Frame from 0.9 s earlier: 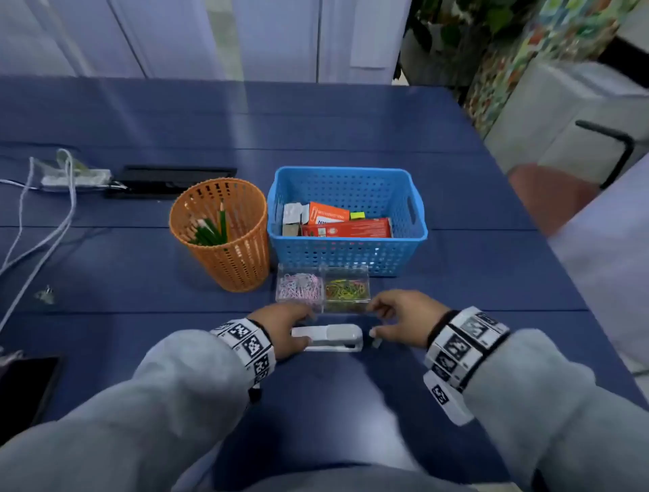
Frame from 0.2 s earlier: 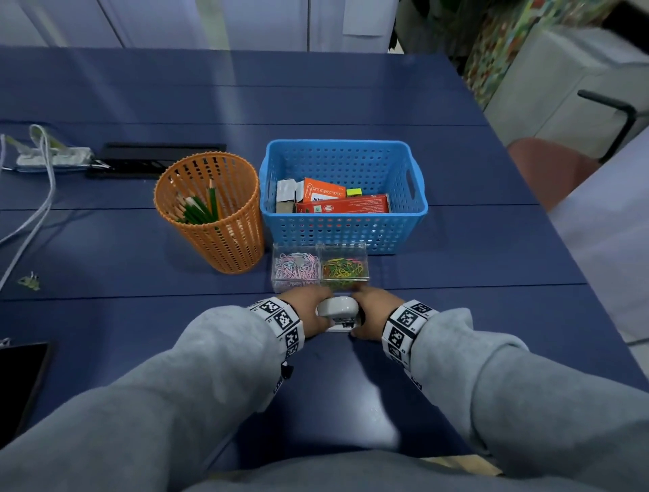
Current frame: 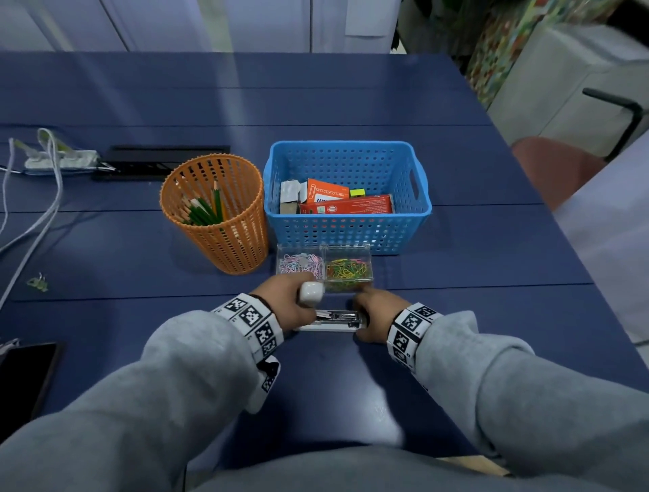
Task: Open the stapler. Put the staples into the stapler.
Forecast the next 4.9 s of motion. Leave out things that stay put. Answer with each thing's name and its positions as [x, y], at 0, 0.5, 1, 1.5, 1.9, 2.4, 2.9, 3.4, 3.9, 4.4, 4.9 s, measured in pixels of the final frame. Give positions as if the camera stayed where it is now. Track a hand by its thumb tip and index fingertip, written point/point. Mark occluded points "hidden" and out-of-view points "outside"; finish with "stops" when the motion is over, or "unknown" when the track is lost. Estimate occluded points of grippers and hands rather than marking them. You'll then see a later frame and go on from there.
strip of staples: hidden hidden hidden [383, 312] [377, 324] [382, 309] [360, 309] [359, 298] [341, 303] [335, 311] [333, 313]
left hand: [314, 312]/[320, 298] [272, 308]/[263, 296] [300, 330]/[306, 309] [305, 325]/[312, 311] stops
right hand: [355, 336]/[351, 308] [357, 336]/[357, 317] [358, 331]/[356, 312] [401, 319]/[393, 299] [382, 321]/[363, 307] [379, 316]/[374, 310] [354, 312]/[351, 303] [353, 308]/[353, 302] [345, 309]/[334, 292] [342, 313]/[338, 306] [339, 315]/[341, 310]

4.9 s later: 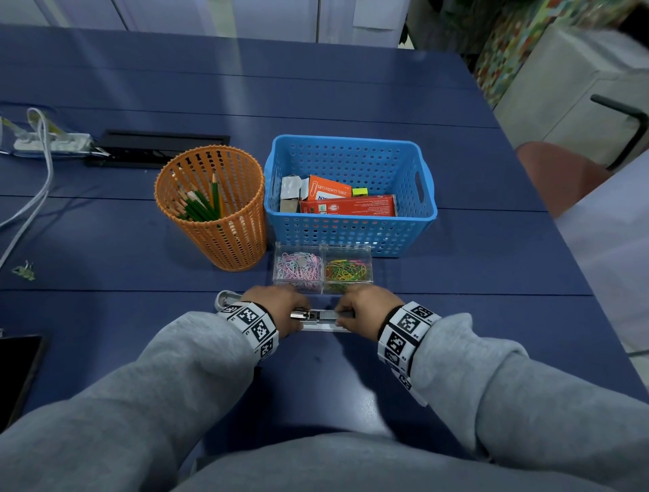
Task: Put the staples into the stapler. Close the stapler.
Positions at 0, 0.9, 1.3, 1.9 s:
white stapler: [320, 320] [316, 313] [333, 310] [340, 312]
left hand: [304, 326]/[311, 312] [289, 307]/[289, 290] [327, 318]/[335, 297] [334, 323]/[338, 305]
right hand: [336, 318]/[339, 313] [344, 320]/[344, 309] [350, 329]/[347, 303] [347, 304]/[350, 295]

